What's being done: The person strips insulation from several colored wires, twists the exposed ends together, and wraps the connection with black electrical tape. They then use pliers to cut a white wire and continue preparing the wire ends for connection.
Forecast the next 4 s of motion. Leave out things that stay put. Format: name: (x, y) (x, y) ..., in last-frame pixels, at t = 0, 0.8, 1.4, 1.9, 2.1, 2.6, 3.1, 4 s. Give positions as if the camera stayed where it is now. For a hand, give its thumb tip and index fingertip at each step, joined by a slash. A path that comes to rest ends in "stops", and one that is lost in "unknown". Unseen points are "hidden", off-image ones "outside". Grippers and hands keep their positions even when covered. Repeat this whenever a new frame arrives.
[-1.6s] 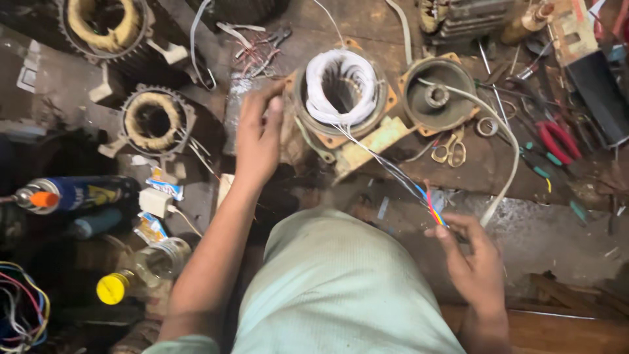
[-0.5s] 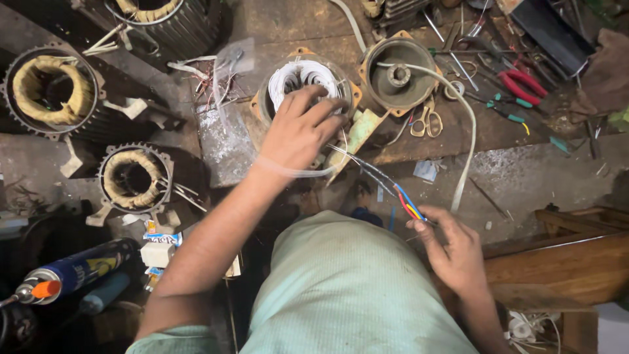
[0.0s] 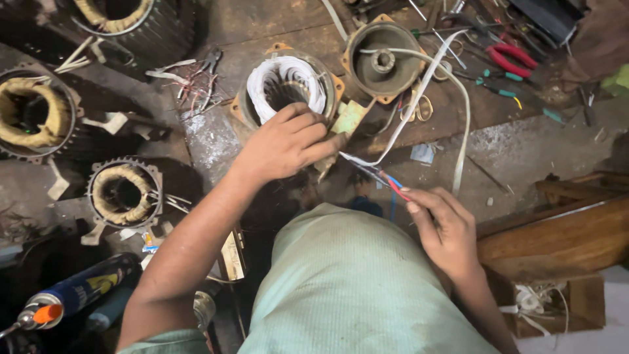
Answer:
grey cable with colored wire ends: (397, 188) (383, 177) (388, 178) (373, 209) (382, 209) (424, 183) (408, 188) (451, 160)
white sleeved copper lead wire: (393, 143) (428, 184) (441, 168) (443, 145) (441, 152) (427, 156) (430, 133) (439, 78)
left hand: (319, 149)/(344, 136) (325, 162)/(358, 144) (326, 161)/(356, 142) (377, 183)/(384, 166) (387, 194)/(386, 178) (387, 162)/(380, 167) (374, 156)/(372, 148) (390, 126)/(382, 119)
right hand: (412, 202)/(409, 190) (394, 193)/(393, 182) (394, 183)/(394, 172) (399, 169)/(400, 165) (401, 173)/(402, 167) (476, 154)/(473, 152) (481, 5)/outside (474, 111)/(457, 96)

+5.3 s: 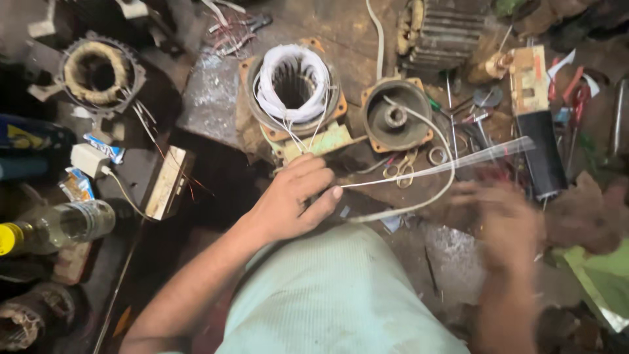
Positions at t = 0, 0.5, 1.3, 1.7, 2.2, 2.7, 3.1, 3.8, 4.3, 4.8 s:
grey cable with colored wire ends: (364, 218) (356, 219) (417, 197) (423, 197) (360, 220) (415, 208) (354, 225) (359, 221) (365, 220) (421, 202)
white sleeved copper lead wire: (403, 176) (424, 192) (427, 218) (400, 236) (388, 190) (393, 182) (403, 196) (412, 204) (409, 227) (394, 206)
flat dark scraping blade: hidden (371, 179) (356, 192) (383, 216) (375, 203) (366, 189) (368, 207) (384, 195) (429, 217) hidden
left hand: (339, 193)/(324, 194) (348, 203)/(335, 198) (342, 213)/(329, 203) (347, 220)/(330, 212) (346, 204)/(327, 198) (337, 203)/(337, 194) (336, 211)/(342, 201) (343, 220)/(338, 205) (344, 221)/(333, 209) (347, 212)/(330, 204)
right hand: (487, 191)/(476, 193) (355, 202)/(360, 164) (347, 207)/(352, 180) (401, 248)/(395, 217) (392, 248)/(389, 213) (375, 215)/(361, 192) (377, 225)/(369, 202) (391, 214)/(389, 190) (434, 232)/(429, 196) (380, 246)/(370, 210)

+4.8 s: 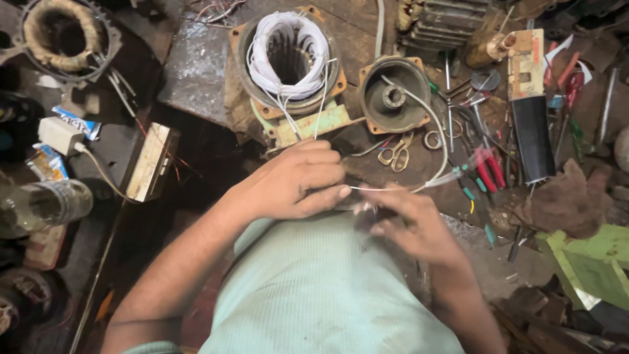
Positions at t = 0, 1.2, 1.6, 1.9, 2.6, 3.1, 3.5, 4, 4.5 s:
grey cable with colored wire ends: (423, 186) (427, 178) (413, 183) (377, 196) (334, 204) (325, 204) (329, 201) (354, 196) (356, 198)
white sleeved copper lead wire: (393, 190) (399, 186) (359, 195) (405, 208) (393, 169) (387, 177) (395, 189) (382, 176) (394, 180)
flat dark scraping blade: hidden (374, 172) (367, 173) (474, 203) (370, 187) (364, 188) (374, 172) (386, 155) (413, 165)
left hand: (345, 195)/(327, 187) (356, 198)/(338, 189) (348, 205)/(340, 193) (354, 208)/(344, 196) (349, 176)/(326, 179) (350, 184)/(330, 178) (347, 182)/(319, 177) (356, 182)/(333, 178) (358, 186)/(337, 182)
right hand: (376, 230)/(367, 194) (369, 199)/(370, 162) (366, 193)/(355, 167) (487, 212)/(463, 185) (371, 209)/(367, 153) (365, 194)/(355, 171) (431, 216)/(434, 195) (376, 187)/(377, 156) (383, 182)/(392, 180)

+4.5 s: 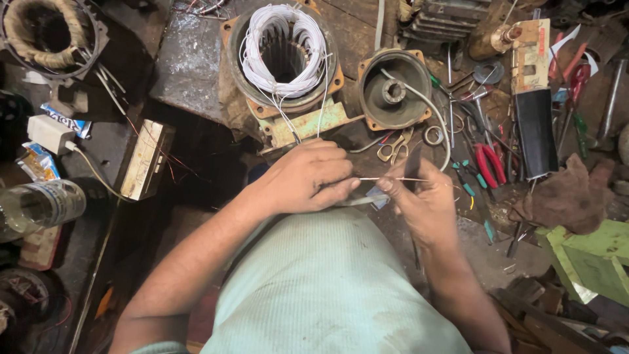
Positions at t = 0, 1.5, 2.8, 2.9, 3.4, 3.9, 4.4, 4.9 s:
grey cable with colored wire ends: (354, 202) (336, 210) (359, 298) (359, 298) (298, 200) (332, 182) (329, 194) (312, 227)
white sleeved copper lead wire: (393, 179) (393, 163) (399, 159) (386, 112) stops
flat dark scraping blade: (413, 163) (439, 178) (483, 140) hidden hidden hidden hidden hidden
left hand: (356, 187)/(334, 182) (345, 178)/(323, 177) (377, 199)/(386, 170) (337, 201)/(328, 175) (293, 192)/(287, 185) (338, 205)/(337, 195) (344, 199)/(342, 184) (320, 218)/(321, 210)
right hand: (382, 180)/(391, 179) (438, 178)/(433, 152) (470, 150)/(484, 128) (498, 139)/(524, 116) (348, 199)/(342, 184) (345, 201)/(340, 187) (366, 184)/(357, 176) (378, 209)/(369, 207)

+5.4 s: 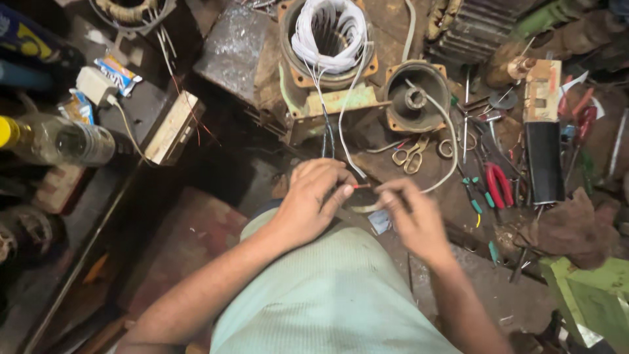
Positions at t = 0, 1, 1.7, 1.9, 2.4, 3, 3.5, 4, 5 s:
white sleeved copper lead wire: (350, 157) (362, 155) (372, 154) (366, 148) stops
left hand: (352, 190)/(349, 182) (360, 183)/(359, 176) (367, 190)/(364, 180) (363, 191)/(362, 177) (355, 191)/(358, 173) (352, 191)/(353, 173) (354, 189)/(359, 168) (358, 192)/(352, 182) (353, 191)/(354, 179)
right hand: (384, 191)/(381, 185) (368, 212)/(366, 205) (387, 213)/(386, 204) (377, 172)/(374, 165) (360, 183)/(358, 187) (373, 202)/(369, 196) (373, 177)/(372, 174) (366, 214)/(362, 210) (366, 179)/(365, 176)

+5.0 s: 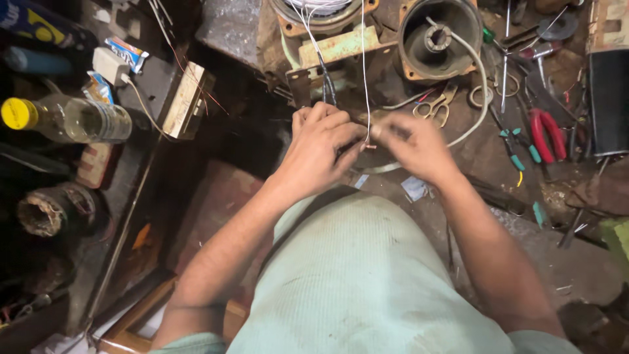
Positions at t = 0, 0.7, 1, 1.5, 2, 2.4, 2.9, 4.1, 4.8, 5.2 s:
grey cable with colored wire ends: (356, 149) (355, 155) (354, 151) (355, 153) (351, 150) (330, 141) (342, 163) (324, 149) stops
white sleeved copper lead wire: (368, 103) (363, 107) (358, 106) (361, 109) (356, 111) (348, 104) (331, 101) stops
red-handled pliers: (546, 133) (546, 133) (546, 133) (546, 133) (546, 133) (546, 133) (546, 133) (540, 140) (464, 194) (466, 201)
green and black handled pliers: (516, 144) (516, 144) (516, 144) (516, 144) (516, 144) (516, 144) (498, 135) (502, 164) (263, 177) (313, 192)
left hand: (362, 151)/(363, 138) (361, 149)/(362, 135) (359, 149)/(360, 135) (359, 150)/(362, 136) (356, 149)/(357, 135) (339, 149)/(339, 136) (354, 179)/(349, 161) (497, 194)/(490, 138) (281, 168)/(288, 159) (311, 210)/(300, 207)
right hand: (380, 138)/(381, 135) (391, 147)/(389, 139) (378, 176)/(376, 170) (390, 139)/(389, 137) (366, 157)/(369, 144) (380, 156)/(371, 150) (489, 147)/(513, 137) (520, 163)/(514, 151) (466, 239)/(478, 186) (458, 199)/(456, 191)

